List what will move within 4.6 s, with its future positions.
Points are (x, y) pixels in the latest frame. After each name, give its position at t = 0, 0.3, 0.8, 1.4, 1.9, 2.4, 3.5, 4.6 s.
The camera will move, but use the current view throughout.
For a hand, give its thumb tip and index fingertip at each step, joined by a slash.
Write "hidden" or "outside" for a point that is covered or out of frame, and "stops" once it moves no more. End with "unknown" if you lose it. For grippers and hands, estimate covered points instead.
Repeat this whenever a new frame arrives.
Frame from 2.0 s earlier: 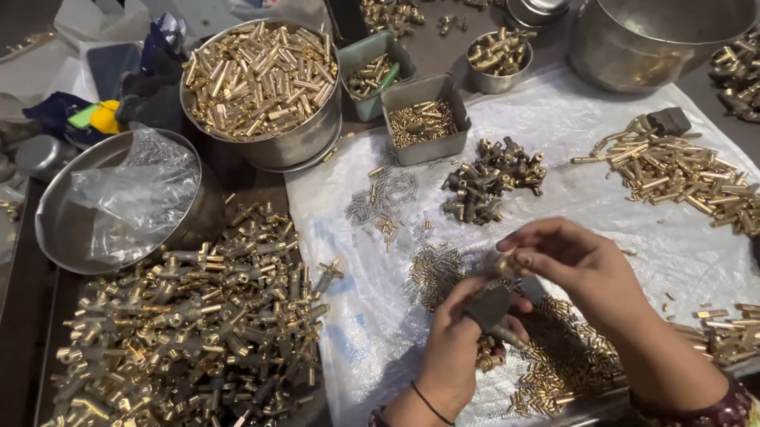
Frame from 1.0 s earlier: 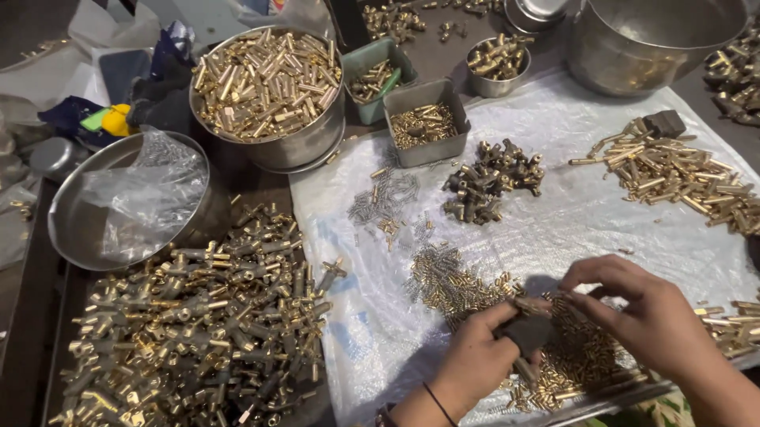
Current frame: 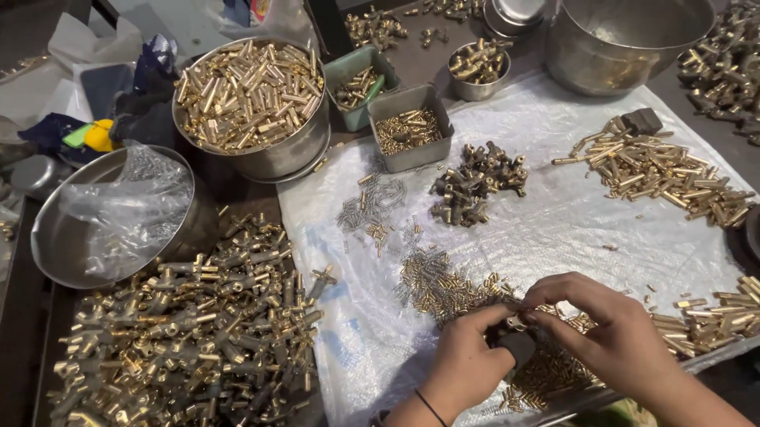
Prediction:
handful of brass valve bodies: (508, 332) (506, 330) (494, 341) (516, 327) (519, 337) (510, 343) (499, 360) (487, 344)
brass spindle rod: hidden hidden hidden (530, 308) (529, 323) (513, 335) hidden hidden
left hand: (519, 346)/(522, 315) (517, 344)/(525, 314) (496, 314)/(509, 292) (522, 344)/(527, 322) (520, 359)/(527, 336) (524, 363)/(536, 340) (502, 315)/(521, 335) (479, 297)/(501, 319)
right hand: (537, 323)/(533, 302) (568, 310)/(557, 287) (659, 293)/(664, 279) (550, 297)/(545, 293) (537, 318)/(537, 311) (526, 333)/(521, 315) (567, 321)/(555, 284) (717, 274)/(702, 274)

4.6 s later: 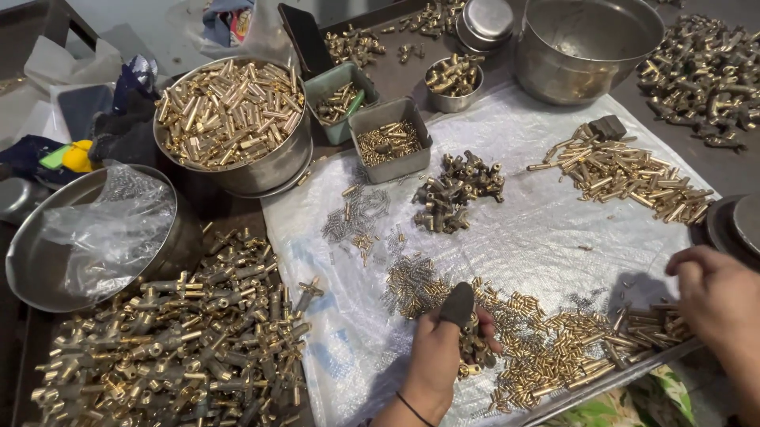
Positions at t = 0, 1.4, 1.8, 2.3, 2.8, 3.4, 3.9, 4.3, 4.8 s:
handful of brass valve bodies: (474, 345) (485, 360) (479, 362) (84, 348) hidden hidden hidden hidden hidden
small pile of dark valve bodies: (456, 191) (456, 191) (456, 191) (456, 191) (456, 191) (462, 173) (484, 195) stops
left hand: (464, 299)/(486, 320) (475, 304)/(492, 321) (475, 318)/(489, 324) (109, 339)/(72, 338) (388, 281)/(380, 226) (462, 198)/(435, 168) (466, 227)/(453, 198) (458, 291)/(448, 268) (460, 333)/(469, 314)
right hand: (687, 267)/(674, 267) (506, 344)/(503, 327) (513, 347)/(514, 333) (577, 315)/(575, 306) (520, 290)/(520, 271) (472, 162)/(464, 159) (542, 183)/(531, 177) (515, 241)/(518, 209) (515, 253)/(520, 234)

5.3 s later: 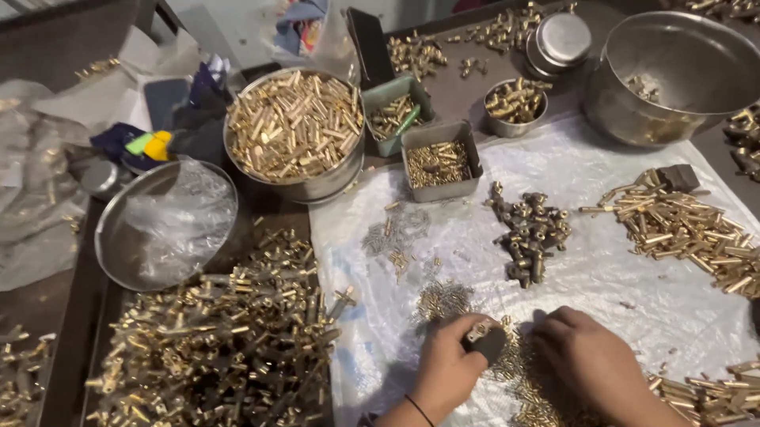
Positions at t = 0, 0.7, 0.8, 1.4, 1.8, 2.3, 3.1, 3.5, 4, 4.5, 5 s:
pile of brass rods: (683, 230) (683, 230) (683, 230) (660, 225) (608, 282) (605, 296) (617, 297) (625, 295) stops
brass valve body: (480, 332) (554, 359) (551, 348) (528, 328) (531, 328) (544, 332) (518, 320) (512, 320) (485, 307) (490, 343) (481, 355)
left hand: (493, 350)/(495, 327) (563, 379)/(569, 361) (570, 373)/(573, 354) (552, 338)/(554, 331) (551, 343)/(559, 332) (556, 345)/(567, 330) (539, 335)/(546, 322) (525, 339)/(537, 318) (504, 327)/(512, 313) (493, 366)/(500, 344) (506, 370)/(516, 373)
right hand: (532, 341)/(535, 324) (576, 368)/(573, 355) (590, 339)/(585, 321) (674, 232)/(676, 223) (635, 188)/(638, 171) (708, 232)/(726, 229) (638, 246)/(654, 223) (562, 297)/(543, 268) (563, 297)/(534, 272) (531, 346)/(520, 333) (519, 360)/(504, 348)

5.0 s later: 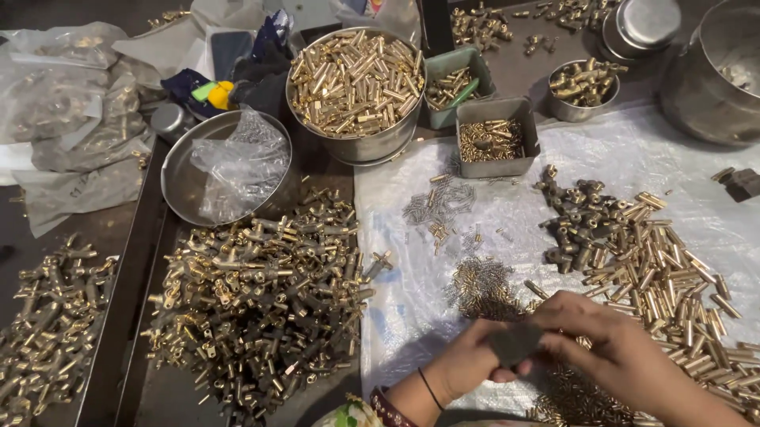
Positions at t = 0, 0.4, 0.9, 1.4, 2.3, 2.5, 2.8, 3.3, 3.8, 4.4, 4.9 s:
brass valve body: (504, 332) (495, 340) (497, 316) (509, 328) (536, 312) (538, 307) (535, 303) (530, 302) (533, 310) stops
left hand: (529, 348)/(539, 354) (506, 312)/(519, 333) (488, 283)/(511, 326) (506, 288)/(519, 319) (537, 281)/(549, 308) (532, 273)/(544, 297) (530, 267)/(540, 295) (520, 266)/(540, 296) (527, 277)/(544, 304) (528, 279)/(544, 299) (528, 289)/(546, 297)
right hand: (545, 340)/(529, 327) (551, 308)/(537, 289) (538, 310)/(530, 293) (535, 333)/(534, 316) (557, 314)/(559, 296) (559, 309)/(566, 293) (557, 308)/(560, 290) (552, 307)/(555, 290) (555, 316)/(558, 297) (557, 315)/(557, 298) (561, 326)/(559, 303)

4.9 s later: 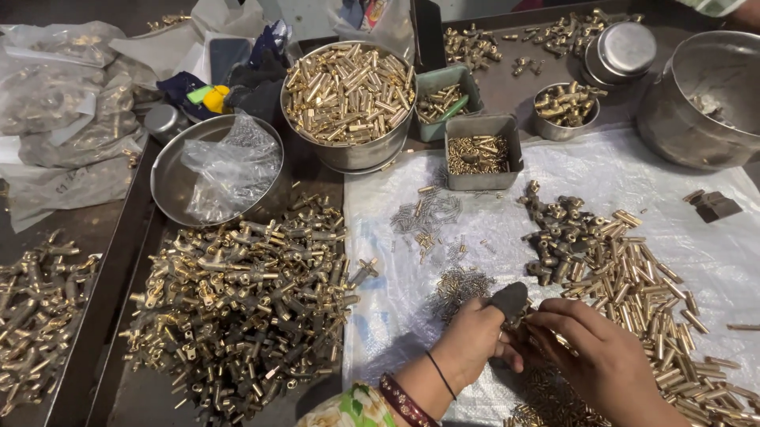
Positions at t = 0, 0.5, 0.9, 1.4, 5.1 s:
brass valve body: (517, 326) (519, 331) (518, 339) (519, 357) (501, 354)
left hand: (509, 303)/(526, 312) (511, 293)/(530, 327) (514, 309)/(528, 326) (520, 331)/(534, 350) (511, 334)/(527, 352)
right hand: (538, 340)/(537, 317) (542, 340)/(545, 321) (542, 350)/(542, 327) (551, 315)/(554, 305) outside

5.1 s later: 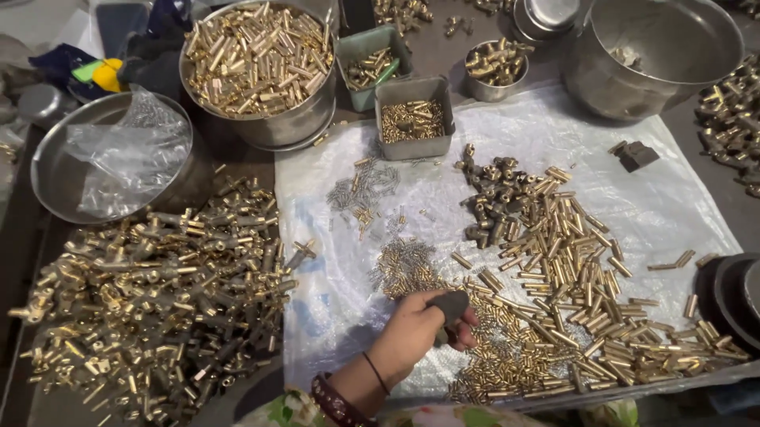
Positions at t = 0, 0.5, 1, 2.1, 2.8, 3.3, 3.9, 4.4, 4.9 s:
brass valve body: (445, 326) (446, 332) (445, 325) (436, 324) (436, 294) (428, 293) (438, 307) (421, 291) (431, 298)
left hand: (454, 306)/(469, 321) (450, 311)/(468, 323) (441, 311)/(464, 304) (433, 314)/(453, 300) (441, 301)/(454, 289) (438, 308)/(449, 294) (440, 327)/(455, 313) (440, 301)/(449, 299) (437, 313)/(452, 303)
right hand: (708, 231)/(703, 196) (668, 246)/(660, 194) (491, 269)/(478, 232) (451, 248)/(463, 237) (434, 228)/(430, 216) (446, 299)/(445, 285) (463, 319)/(450, 300) (593, 224)/(594, 209) (466, 281)/(459, 272)

